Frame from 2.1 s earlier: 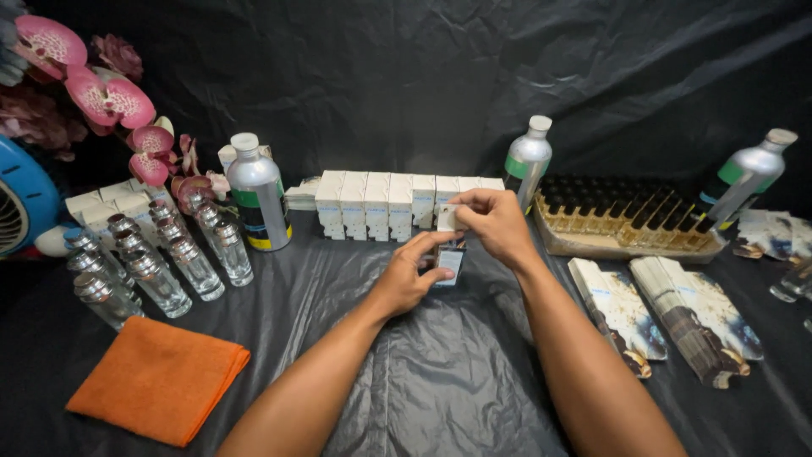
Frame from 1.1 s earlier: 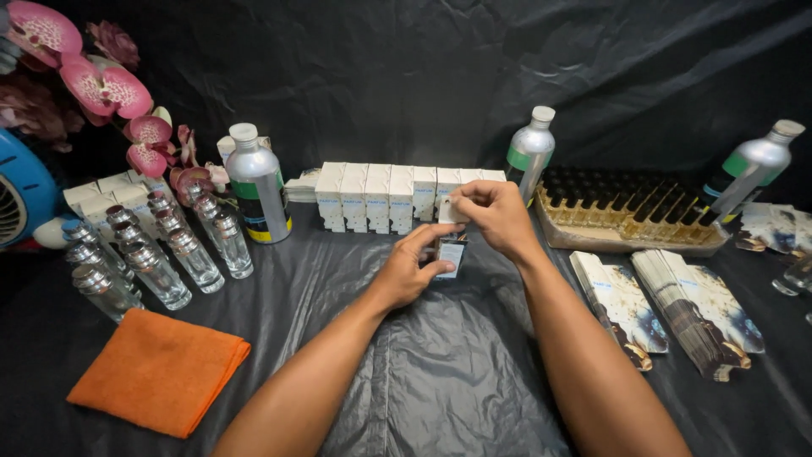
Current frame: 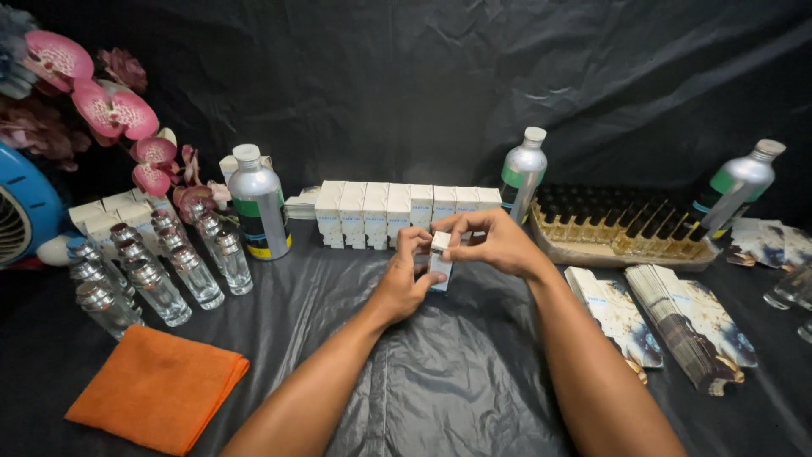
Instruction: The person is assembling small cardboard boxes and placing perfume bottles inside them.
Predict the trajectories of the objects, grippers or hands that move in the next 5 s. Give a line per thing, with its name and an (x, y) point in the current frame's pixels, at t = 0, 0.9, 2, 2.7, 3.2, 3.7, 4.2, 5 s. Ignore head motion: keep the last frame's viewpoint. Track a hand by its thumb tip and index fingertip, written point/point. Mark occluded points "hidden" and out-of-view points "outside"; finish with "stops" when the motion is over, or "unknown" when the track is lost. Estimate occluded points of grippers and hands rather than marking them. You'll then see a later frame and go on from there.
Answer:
small printed perfume box: (439, 261) (448, 241) (429, 220) stops
small printed perfume box: (618, 317) (618, 317) (618, 317) (618, 317) (629, 333) (634, 335) (660, 281) (558, 251)
left hand: (445, 272)/(429, 240) (438, 251)/(421, 230) (418, 231)/(413, 210) (505, 238)/(511, 234) (590, 299)/(588, 300) (599, 299)/(595, 304) (651, 266)/(608, 253) (569, 265)/(559, 232)
right hand: (442, 259)/(448, 248) (450, 245)/(452, 223) (439, 242)/(432, 212) (545, 218)/(548, 215) (610, 317)/(630, 311) (613, 325)/(627, 314) (641, 270)/(656, 272) (545, 228)/(559, 215)

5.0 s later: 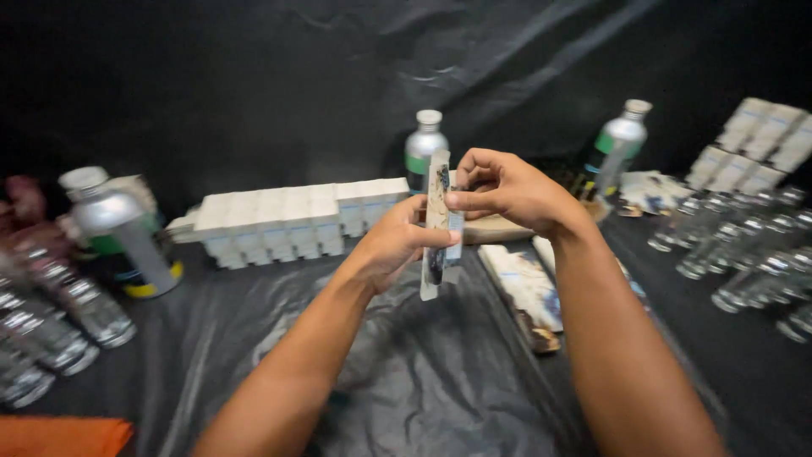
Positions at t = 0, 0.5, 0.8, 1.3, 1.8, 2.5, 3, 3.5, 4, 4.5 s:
small printed perfume box: (439, 228) (346, 233) (330, 241) (324, 241) (317, 238) (324, 239) (322, 237) (334, 243) (336, 243) (348, 256)
left hand: (466, 240)/(459, 207) (369, 208)/(363, 201) (358, 218)/(347, 206) (346, 212)/(335, 201) (343, 210)/(332, 200) (341, 212)/(329, 201) (344, 212)/(333, 201) (356, 216)/(343, 205) (360, 219)/(348, 208) (337, 209)/(299, 167)
right hand: (442, 205)/(455, 190) (367, 232)/(381, 191) (373, 225)/(376, 202) (376, 261)/(371, 226) (361, 257)/(365, 225) (371, 245)/(375, 212) (365, 254)/(372, 222) (374, 226)/(389, 195) (378, 208)/(398, 183) (383, 232)/(391, 193)

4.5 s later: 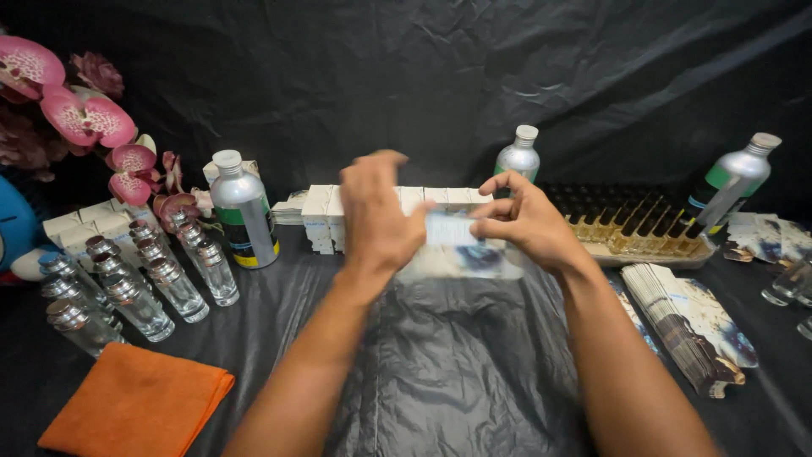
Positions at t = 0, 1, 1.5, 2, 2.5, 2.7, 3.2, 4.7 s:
small printed perfume box: (454, 245) (431, 230) (433, 231) (439, 241) (439, 242) (436, 238) (436, 241) (460, 251)
left hand: (430, 202)/(403, 157) (433, 198)/(432, 213) (433, 198)/(433, 214) (446, 205)/(441, 222) (447, 212)/(440, 225) (444, 205)/(437, 221) (446, 209)/(439, 223) (472, 254)/(462, 227)
right hand: (470, 231)/(481, 193) (454, 251)/(461, 221) (453, 237)/(469, 207) (465, 215)/(485, 191) (469, 211)/(487, 188) (463, 215)/(485, 190) (464, 213)/(482, 189) (501, 162)/(485, 173)

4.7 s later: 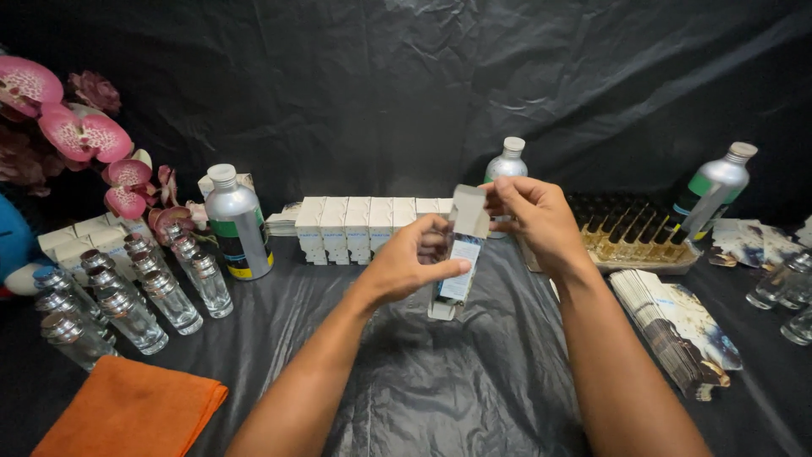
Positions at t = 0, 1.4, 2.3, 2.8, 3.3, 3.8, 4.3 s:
right hand: (495, 177)/(481, 187) (472, 204)/(467, 200) (467, 205)/(464, 200) (465, 203)/(464, 201) (469, 204)/(465, 199) (478, 206)/(464, 198) (479, 209)/(466, 201)

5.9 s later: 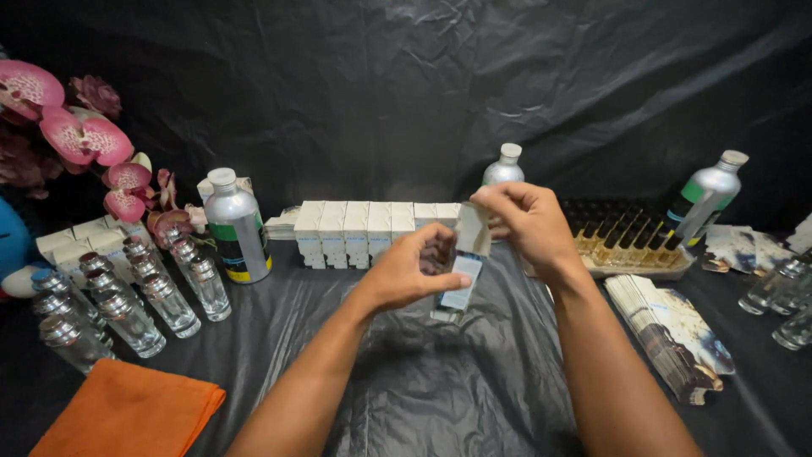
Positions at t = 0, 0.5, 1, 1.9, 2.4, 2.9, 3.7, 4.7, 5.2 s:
small printed perfume box: (461, 275) (454, 266) (450, 271) (445, 265) (456, 253) (510, 274) (545, 277) (449, 279) (435, 286)
small amber perfume bottle with black cap: hidden hidden hidden hidden hidden hidden (616, 250) (470, 238) hidden
left hand: (469, 283)/(459, 248) (460, 269)/(452, 213) (456, 269)/(456, 233) (452, 257)/(445, 224) (443, 268)/(430, 216) (511, 292)/(505, 259) (550, 294)/(548, 257) (457, 290)/(447, 261) (444, 293)/(427, 253)
right hand: (475, 193)/(473, 197) (464, 221)/(470, 212) (465, 202)/(465, 203) (453, 242)/(453, 224) (470, 267)/(474, 203) (558, 215)/(563, 212) (619, 251)/(618, 240) (482, 222)/(481, 211) (437, 266)/(439, 261)

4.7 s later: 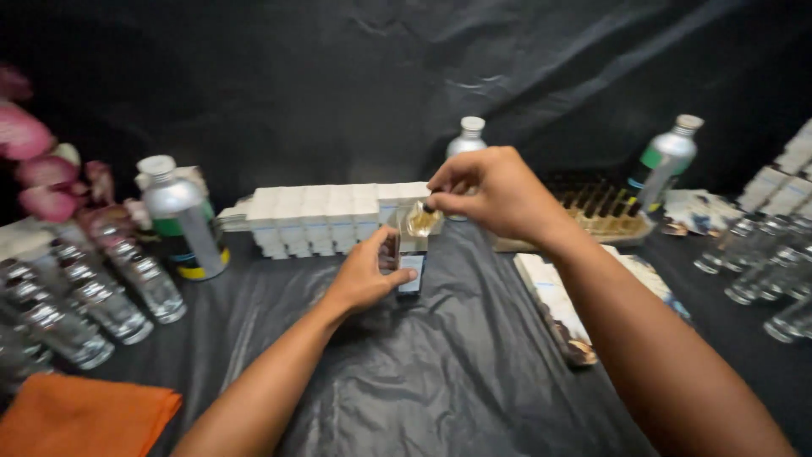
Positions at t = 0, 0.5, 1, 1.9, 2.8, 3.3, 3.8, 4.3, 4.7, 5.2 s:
small printed perfume box: (407, 264) (392, 272) stops
left hand: (416, 274)/(405, 245) (401, 279)/(383, 238) (398, 276)/(376, 236) (401, 279)/(402, 244) stops
right hand: (433, 202)/(431, 190) (392, 251)/(394, 245) (392, 220)/(385, 224) (394, 212)/(390, 218) (394, 224)/(388, 222) stops

